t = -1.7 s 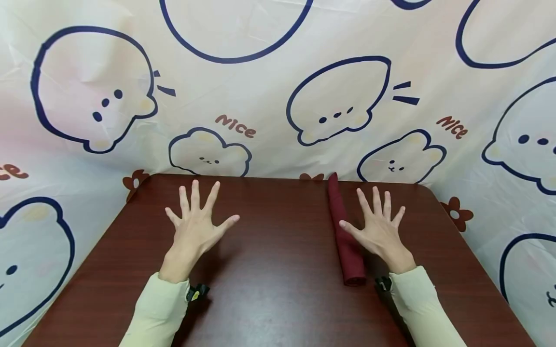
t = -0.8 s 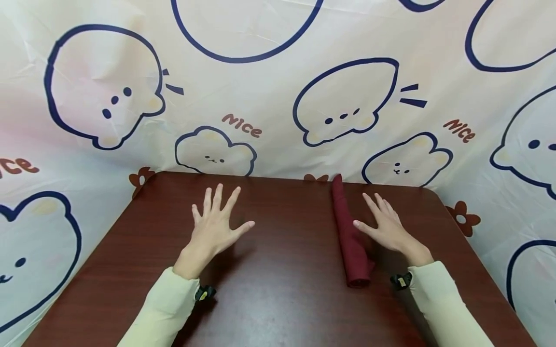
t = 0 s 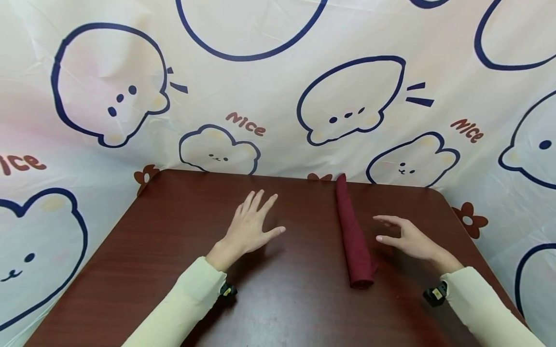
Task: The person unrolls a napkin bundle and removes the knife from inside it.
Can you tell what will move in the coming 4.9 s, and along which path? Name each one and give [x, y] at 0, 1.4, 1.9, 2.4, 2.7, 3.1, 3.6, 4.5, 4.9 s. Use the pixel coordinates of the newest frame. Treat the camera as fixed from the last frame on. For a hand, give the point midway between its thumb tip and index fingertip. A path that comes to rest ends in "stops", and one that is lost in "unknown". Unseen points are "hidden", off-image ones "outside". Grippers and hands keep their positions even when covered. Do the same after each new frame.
left hand: [275, 211] [326, 230] [334, 233] [338, 230] [342, 234] [359, 241] [369, 255] [359, 257] [351, 256]
right hand: [370, 228] [364, 256] [365, 260] stops

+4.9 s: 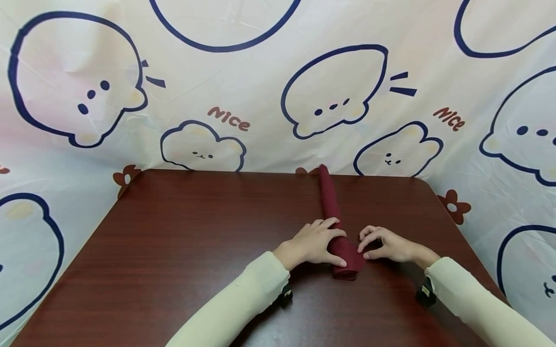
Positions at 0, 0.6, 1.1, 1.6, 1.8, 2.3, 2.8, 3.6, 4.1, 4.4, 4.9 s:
dark red cloth napkin: [337, 237] [331, 238] [331, 238] [332, 237] [332, 237] [329, 239] [326, 239] [319, 240] stops
left hand: [341, 250] [323, 249] [326, 244] [349, 241] [344, 245] [333, 246] [322, 247] [306, 246] [309, 244] [326, 241] [318, 245]

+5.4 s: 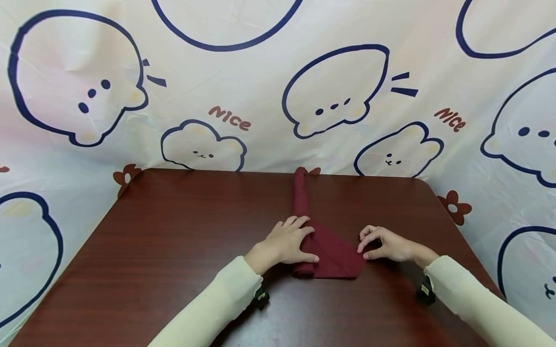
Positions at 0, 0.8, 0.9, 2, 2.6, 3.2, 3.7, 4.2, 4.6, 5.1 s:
dark red cloth napkin: [318, 240] [313, 240] [312, 239] [308, 239] [308, 240] [308, 240] [308, 240] [308, 240] [306, 239] [302, 239]
left hand: [311, 243] [297, 241] [295, 241] [287, 242] [286, 243] [286, 240] [300, 234] [296, 243] [290, 243] [280, 241]

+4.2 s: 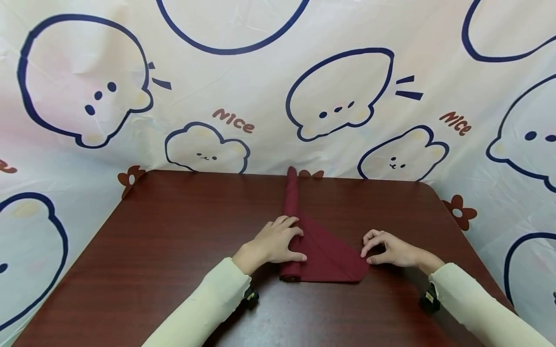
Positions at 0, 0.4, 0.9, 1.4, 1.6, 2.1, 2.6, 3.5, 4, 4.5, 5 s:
left hand: [299, 246] [293, 246] [283, 244] [272, 243] [271, 243] [280, 243] [292, 240] [291, 241] [299, 238] [306, 244] [300, 244]
right hand: [358, 259] [357, 259] [358, 259] [358, 259] [358, 260] [368, 258] [378, 256] [371, 258] stops

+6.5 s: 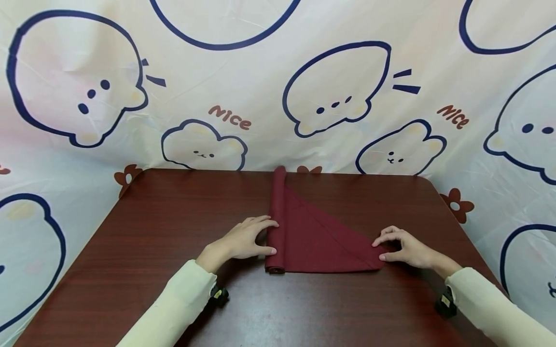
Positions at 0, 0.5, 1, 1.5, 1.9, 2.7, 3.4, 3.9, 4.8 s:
dark red cloth napkin: [309, 235] [310, 235] [310, 236] [309, 237] [309, 237] [305, 235] [300, 234] stops

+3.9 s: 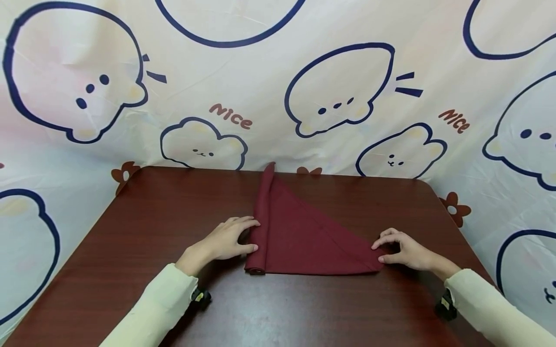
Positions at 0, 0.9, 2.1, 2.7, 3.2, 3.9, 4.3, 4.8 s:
left hand: [253, 235] [265, 231] [261, 236] [256, 235] [251, 235] [248, 234] [246, 234] [250, 233]

